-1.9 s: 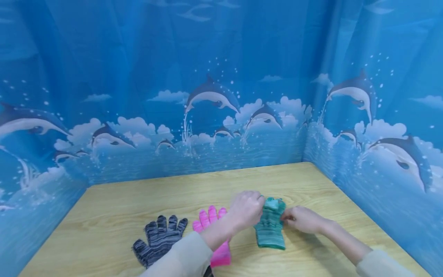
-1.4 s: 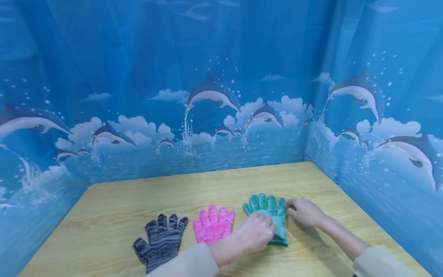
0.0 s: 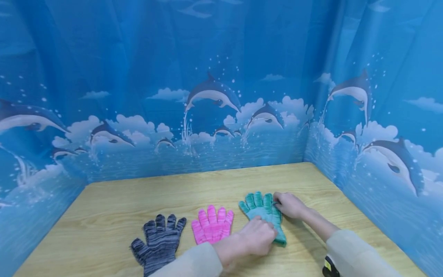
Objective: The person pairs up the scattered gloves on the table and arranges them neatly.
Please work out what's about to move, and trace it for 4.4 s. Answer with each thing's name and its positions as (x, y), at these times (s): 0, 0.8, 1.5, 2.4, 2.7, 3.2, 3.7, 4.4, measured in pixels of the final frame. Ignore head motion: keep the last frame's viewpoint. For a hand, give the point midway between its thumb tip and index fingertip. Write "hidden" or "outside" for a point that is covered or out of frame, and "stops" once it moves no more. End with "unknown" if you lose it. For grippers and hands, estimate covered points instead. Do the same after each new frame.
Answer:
green knit glove: (264, 214) (264, 214) (263, 216) (263, 224) (263, 224) (263, 223) (263, 222) (270, 217)
left hand: (267, 241) (267, 245) (266, 240) (241, 206) (243, 206) (248, 196) (252, 195) (267, 230)
right hand: (274, 204) (273, 204) (270, 207) (269, 210) (268, 211) (270, 212) (270, 212) (273, 209)

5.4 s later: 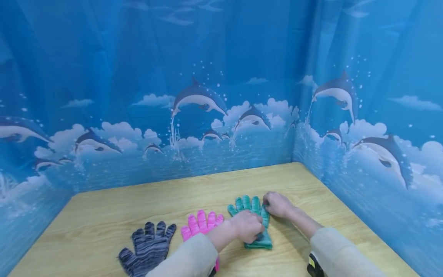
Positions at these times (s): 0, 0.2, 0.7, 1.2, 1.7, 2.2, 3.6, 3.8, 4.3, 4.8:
left hand: (256, 238) (257, 237) (260, 237) (265, 247) (263, 249) stops
right hand: (265, 207) (265, 205) (263, 202) (255, 204) (255, 201) (258, 198) (248, 200) (247, 200) (249, 199) (247, 203)

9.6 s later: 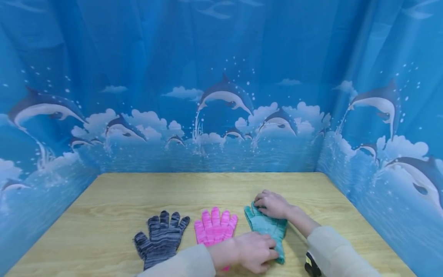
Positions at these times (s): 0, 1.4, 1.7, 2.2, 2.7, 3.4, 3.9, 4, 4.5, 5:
left hand: (271, 264) (245, 223) (248, 226) (245, 228) (247, 224) (252, 229) (266, 250) stops
right hand: (255, 209) (264, 231) (261, 245) (266, 250) (265, 256) (269, 239) (285, 212) (285, 212) (284, 214) (287, 211)

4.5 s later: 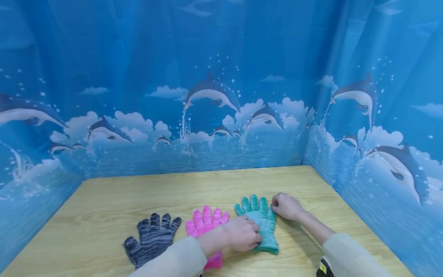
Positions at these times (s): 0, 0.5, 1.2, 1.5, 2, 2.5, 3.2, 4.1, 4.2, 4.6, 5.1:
left hand: (257, 246) (257, 246) (257, 247) (257, 246) (257, 247) (258, 247) (258, 247) (258, 246) (257, 247) (258, 246) (251, 227)
right hand: (273, 208) (276, 205) (264, 204) (262, 206) (264, 203) (263, 205) (262, 201) (251, 206) (249, 207) (248, 210) (254, 209)

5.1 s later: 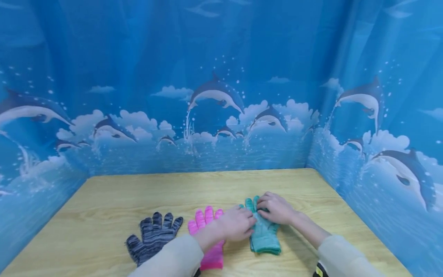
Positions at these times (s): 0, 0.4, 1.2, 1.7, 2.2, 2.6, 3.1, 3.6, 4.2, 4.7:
left hand: (253, 229) (243, 222) (243, 226) (250, 233) (247, 233) (250, 232) (255, 238) stops
right hand: (256, 211) (258, 224) (260, 242) (259, 250) (258, 249) (264, 228) (278, 212) (283, 214) (278, 208) (268, 210)

